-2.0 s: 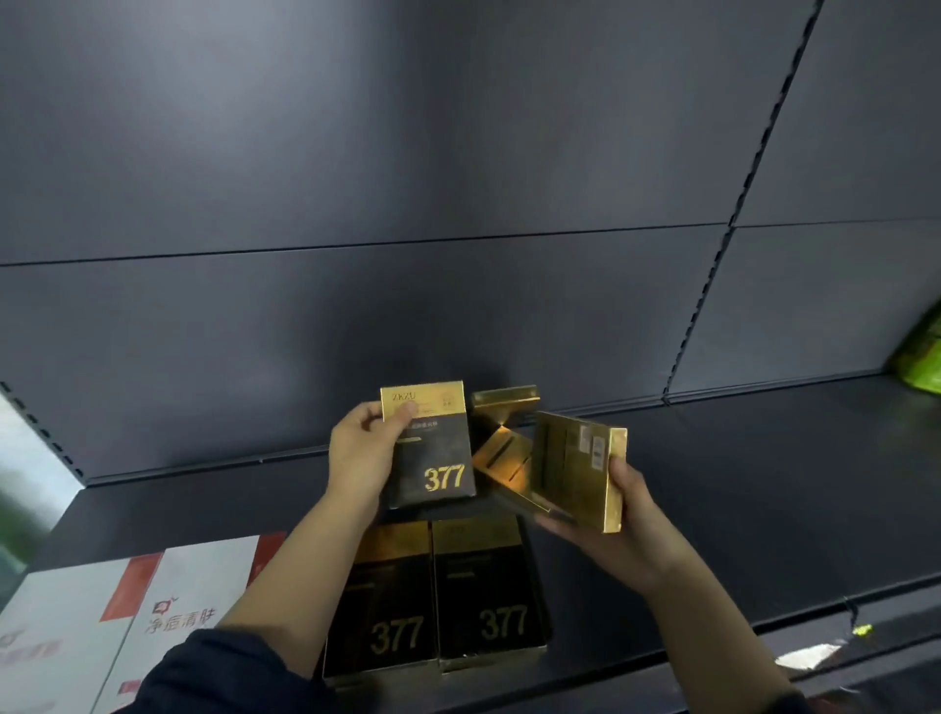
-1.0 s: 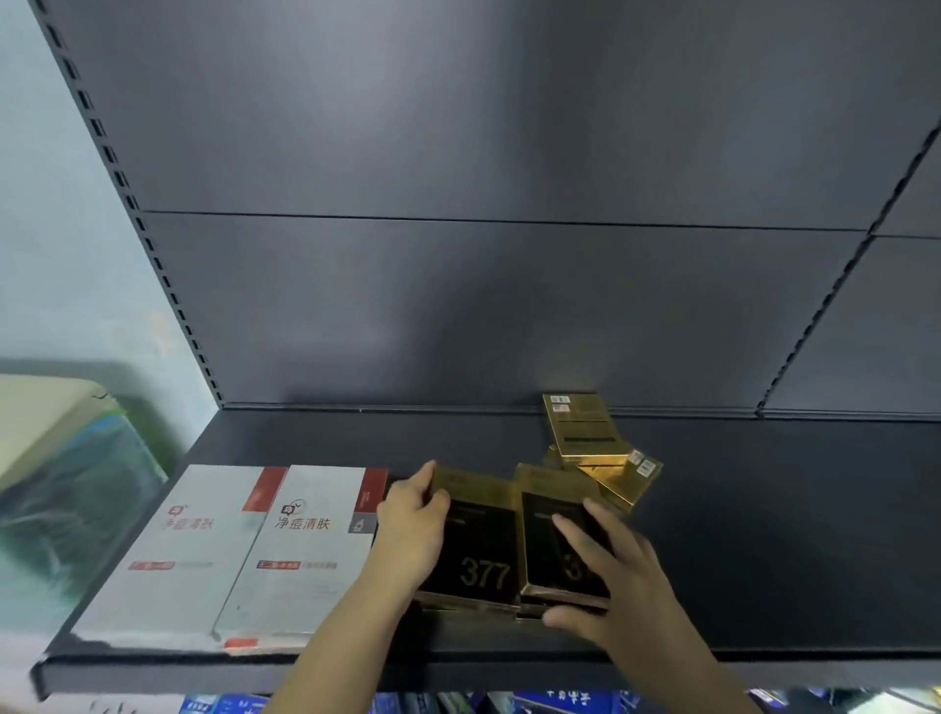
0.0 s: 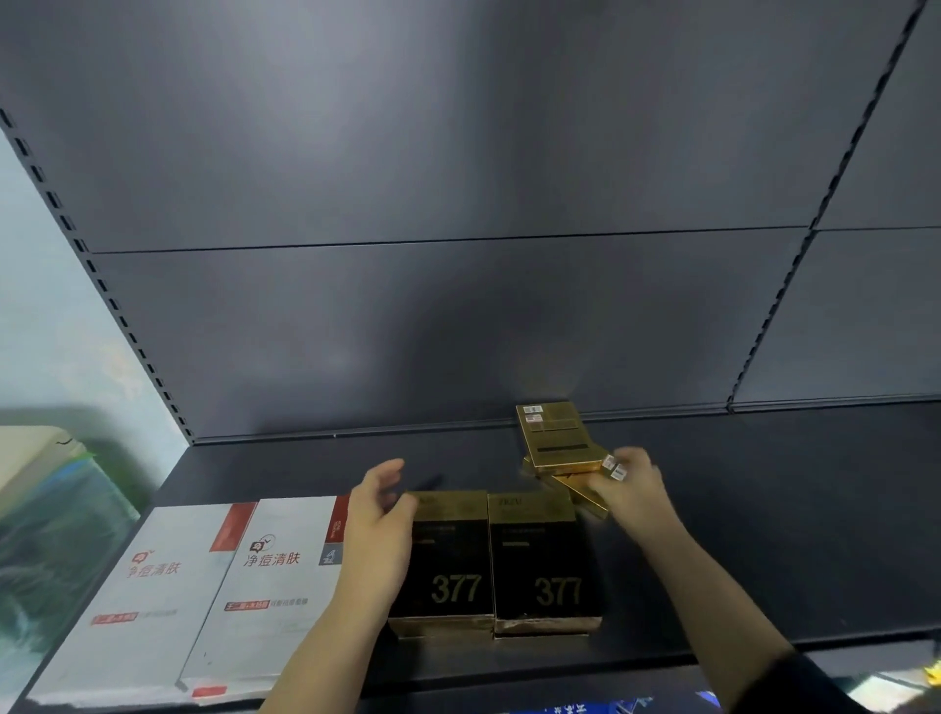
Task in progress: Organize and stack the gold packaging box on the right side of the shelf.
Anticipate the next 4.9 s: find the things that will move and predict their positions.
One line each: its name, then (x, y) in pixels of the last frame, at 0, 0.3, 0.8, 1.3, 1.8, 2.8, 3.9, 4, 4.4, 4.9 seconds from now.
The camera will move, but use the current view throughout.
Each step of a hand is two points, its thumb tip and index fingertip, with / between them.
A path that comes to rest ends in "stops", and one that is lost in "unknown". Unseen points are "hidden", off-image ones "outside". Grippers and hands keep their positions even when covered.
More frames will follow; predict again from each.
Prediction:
black and gold 377 box: (445, 556) (445, 556) (445, 556) (445, 556) (445, 556) (445, 556) (494, 575) (504, 568) (498, 565) hidden
black and gold 377 box: (543, 556) (543, 556) (543, 556) (543, 556) (543, 556) (543, 556) (590, 577) (598, 571) (590, 568) hidden
black and gold 377 box: (588, 483) (586, 471) (598, 483) (528, 398) (418, 439) (432, 540) (492, 510) (501, 504) stops
black and gold 377 box: (556, 436) (548, 424) (551, 427) (544, 316) (517, 423) (546, 525) (583, 509) (591, 504) (580, 503) (580, 503)
black and gold 377 box: (441, 630) hidden hidden hidden hidden hidden (495, 588) (505, 581) (499, 575) hidden
left hand: (410, 492)/(406, 455) (405, 491)/(408, 459) (397, 477)/(408, 454) (491, 431)/(487, 423) (402, 473)/(404, 475) (416, 563)/(394, 542) (470, 524)/(484, 508) (481, 518)/(492, 503) (435, 495)/(427, 466) (216, 518)/(223, 493)
right hand: (581, 479)/(605, 457) (510, 444)/(567, 404) (554, 477)/(547, 398) (569, 355)/(513, 359) (539, 434)/(516, 410) (538, 452)/(526, 453) (592, 495)/(572, 494) (599, 490)/(580, 494) (574, 452)/(581, 407) (318, 542)/(319, 488)

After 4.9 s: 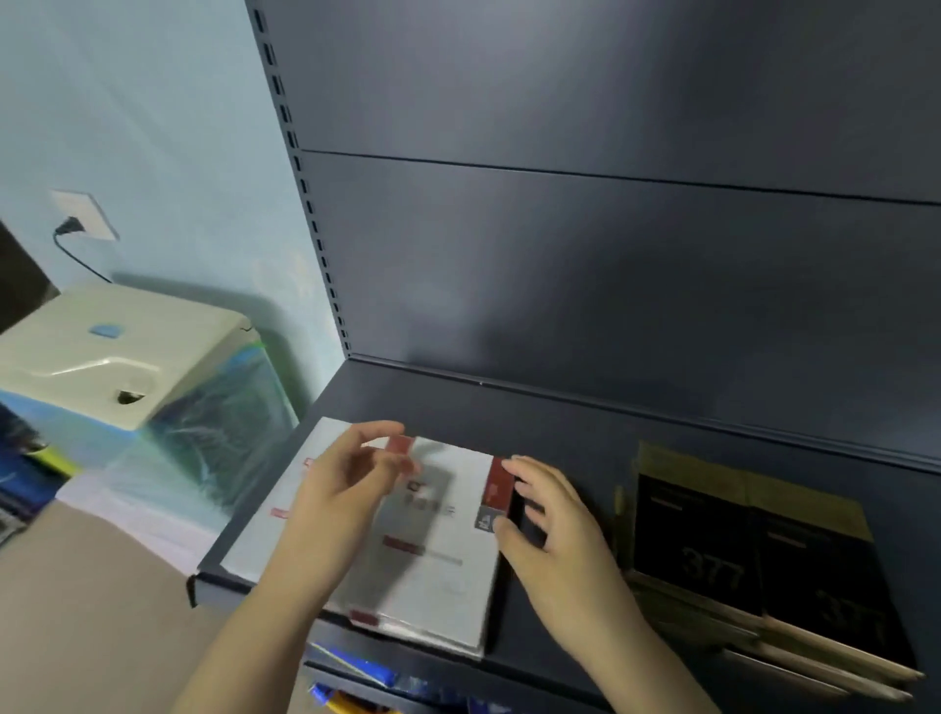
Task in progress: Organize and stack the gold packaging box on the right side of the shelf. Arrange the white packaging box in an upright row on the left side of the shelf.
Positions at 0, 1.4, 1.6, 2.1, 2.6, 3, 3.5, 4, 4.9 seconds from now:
white and red skincare box: (287, 501) (397, 339) (404, 340) (386, 326) (402, 277) (418, 276) stops
white and red skincare box: (426, 537) (475, 520) (482, 506) (423, 344) (391, 338) (405, 330) (399, 331) (402, 331) (405, 283)
white and red skincare box: hidden (342, 479) (342, 479) (342, 479) (342, 479) (342, 479) (342, 479) (336, 491) (375, 339)
left hand: (400, 459)/(409, 434) (374, 333)/(386, 317) (380, 331)/(390, 322) (368, 319)/(376, 311) (359, 321)/(387, 323) (380, 332)/(384, 320) (365, 333)/(358, 318) (376, 450)/(340, 432) (366, 297)/(368, 281)
right hand: (494, 514)/(499, 454) (480, 498)/(518, 486) (488, 500)/(520, 485) (456, 343)/(460, 329) (412, 352)/(446, 318) (420, 341)/(453, 323) (430, 333)/(469, 323) (433, 328)/(452, 338) (462, 337)/(449, 344)

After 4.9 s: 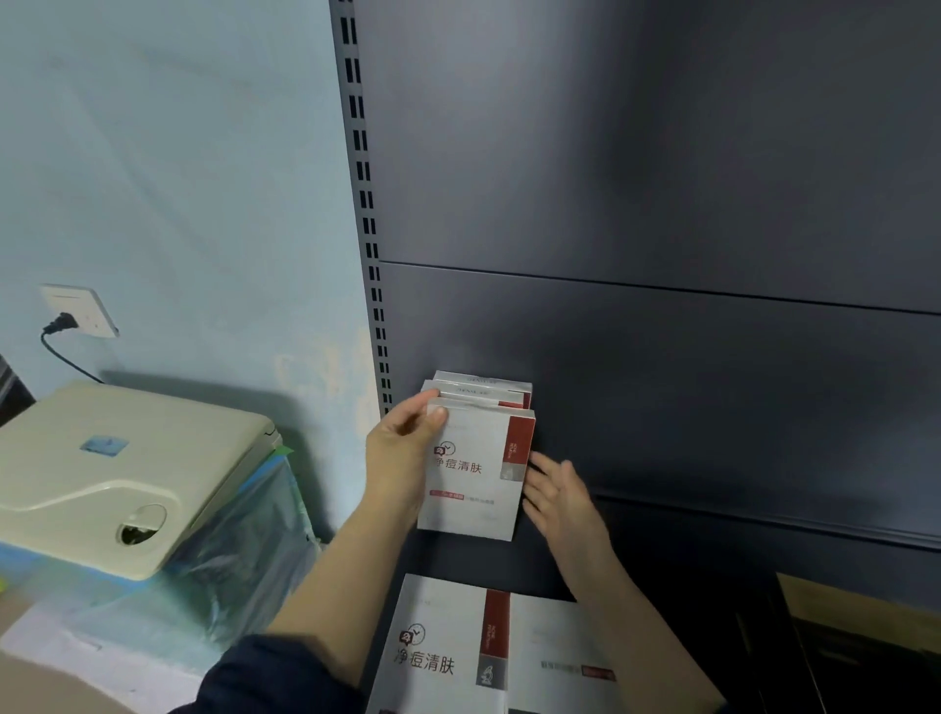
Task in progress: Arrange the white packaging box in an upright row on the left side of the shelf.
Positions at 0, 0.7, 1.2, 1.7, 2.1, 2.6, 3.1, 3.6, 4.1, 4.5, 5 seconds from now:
white and red skincare box: (475, 471) (463, 470) (480, 407) stops
white and red skincare box: (444, 648) (444, 648) (388, 653) (444, 506) (466, 484) (473, 483) (479, 477) (477, 478) (476, 423) stops
white and red skincare box: (562, 655) (562, 655) (562, 655) (562, 655) (562, 655) (562, 655) (562, 655) outside (550, 606) (547, 521) (474, 488)
left hand: (445, 413)/(447, 396) (431, 543)/(409, 533) (393, 627)/(347, 607) (406, 504)/(414, 477) (426, 471)/(446, 457) (418, 448)/(459, 459) (444, 455)/(463, 456) (440, 455)/(460, 452) (443, 456)/(420, 468) (476, 496)/(481, 477) (422, 507)/(428, 503)
right hand: (548, 451)/(521, 453) (493, 494)/(541, 446) (508, 522)/(537, 478) (492, 525)/(504, 484) (466, 522)/(512, 455) (475, 502)/(497, 449) (496, 503)/(523, 471) (577, 681)/(586, 619) (564, 506)/(571, 479) (490, 483)/(473, 454) (525, 480)/(552, 426)

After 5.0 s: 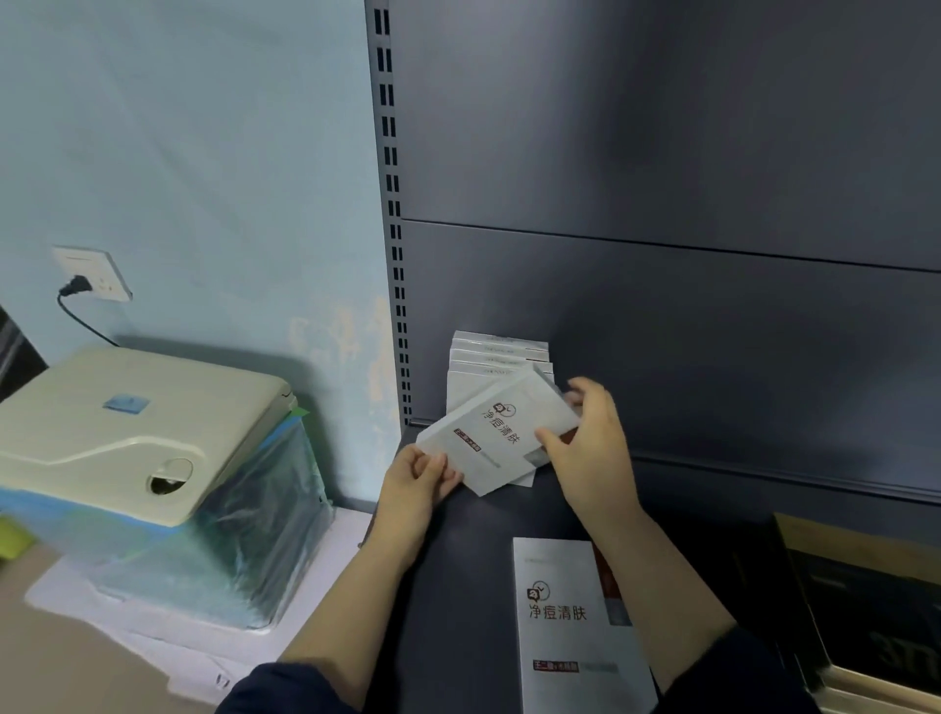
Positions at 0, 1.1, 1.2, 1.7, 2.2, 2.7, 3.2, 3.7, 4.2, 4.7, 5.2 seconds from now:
white and red skincare box: (498, 430) (494, 441) (494, 441) (491, 440) (494, 385) stops
white and red skincare box: (579, 627) (579, 627) (579, 627) (589, 655) (512, 458) (492, 452) (489, 458) stops
left hand: (441, 458)/(446, 454) (461, 435)/(465, 423) (460, 435)/(465, 423) (460, 437)/(463, 423) (450, 421)/(476, 428) (488, 447)/(478, 423) (482, 445)/(481, 428) (474, 438)/(477, 428) (467, 436)/(483, 432) (424, 382)/(414, 342) (684, 447)/(708, 426)
right hand: (541, 429)/(566, 379) (514, 444)/(525, 407) (522, 475)/(548, 428) (565, 623)/(567, 549) (527, 432)/(532, 394) (491, 429)/(512, 394) (489, 458)/(504, 411) (493, 458)/(524, 416) (495, 456)/(509, 426) (531, 460)/(589, 418) (714, 463)/(706, 445)

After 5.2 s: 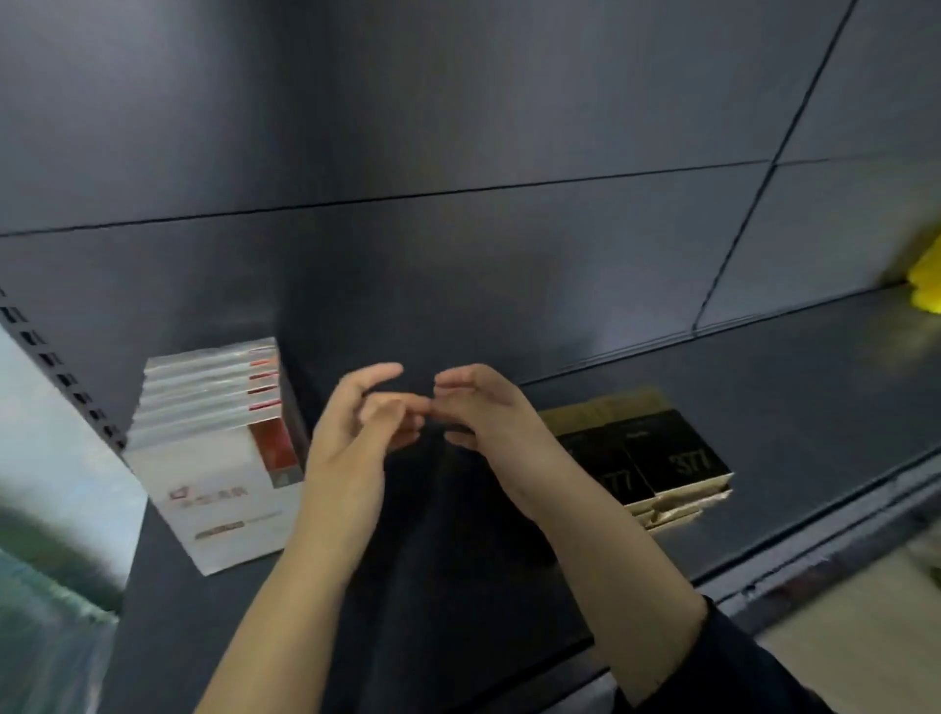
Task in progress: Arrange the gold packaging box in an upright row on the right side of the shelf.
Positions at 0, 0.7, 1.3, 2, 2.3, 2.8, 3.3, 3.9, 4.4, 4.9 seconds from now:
black and gold 377 box: hidden (605, 511) (560, 492) (576, 495) (467, 445) (428, 446) (404, 362) (405, 353) stops
black and gold 377 box: hidden (670, 494) (675, 474) (654, 488) (567, 441) (575, 440) (577, 449) (576, 444) (577, 431) (573, 430)
black and gold 377 box: (595, 456) (559, 461) (531, 440) (552, 422) (455, 381) (420, 389) (436, 407) (432, 395) (416, 397) (426, 394)
black and gold 377 box: (669, 442) (660, 435) (676, 415) (654, 417) (640, 418) (641, 420) (647, 416) (668, 408) (689, 388) (698, 384)
left hand: (396, 400)/(408, 372) (558, 461)/(563, 463) (520, 443)/(525, 439) (545, 437)/(515, 410) (435, 395)/(431, 372) (388, 392)/(369, 365) (401, 406)/(393, 393) (422, 396)/(376, 395) (396, 429)/(365, 401) (449, 433)/(371, 408)
right hand: (434, 402)/(429, 386) (646, 402)/(637, 418) (660, 384)/(648, 398) (635, 394)/(618, 389) (624, 390)/(599, 400) (629, 396)/(604, 406) (628, 394)/(604, 403) (634, 393)/(605, 408) (659, 404)/(603, 409) (652, 400)/(598, 410)

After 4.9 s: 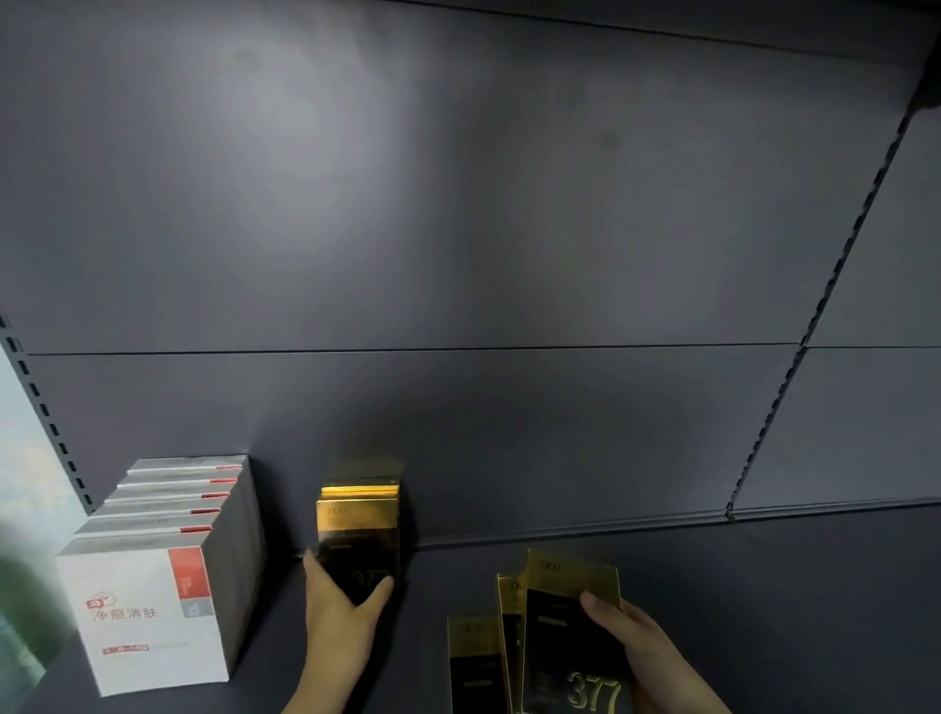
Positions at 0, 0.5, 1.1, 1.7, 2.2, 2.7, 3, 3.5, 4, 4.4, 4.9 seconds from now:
black and gold 377 box: (510, 626) (513, 647) (398, 567) (364, 515) stops
black and gold 377 box: (576, 636) (577, 645) (447, 606) (363, 574) (360, 541) stops
black and gold 377 box: (476, 668) (476, 668) (476, 668) (476, 668) (506, 704) (426, 671) (339, 619) (356, 564) stops
black and gold 377 box: outside outside outside outside (608, 693) (623, 686) (606, 679) (553, 677) (347, 648) stops
left hand: (394, 587)/(326, 540) (409, 576)/(309, 549) (445, 596)/(428, 542) (356, 577)/(294, 543) (451, 633)/(439, 653) (411, 668)/(416, 650) (319, 624)/(322, 580) (419, 645)/(402, 610) (329, 664)/(332, 634) (380, 678)/(355, 648) outside
right hand: (577, 622)/(554, 604) (578, 604)/(555, 605) (477, 578)/(476, 544) (583, 585)/(576, 577) (578, 645)/(608, 621) (618, 626)/(621, 619) (614, 612)/(604, 608) (565, 614)/(556, 612) (573, 618)/(585, 596) (589, 670)/(615, 647) (604, 666)/(613, 649)

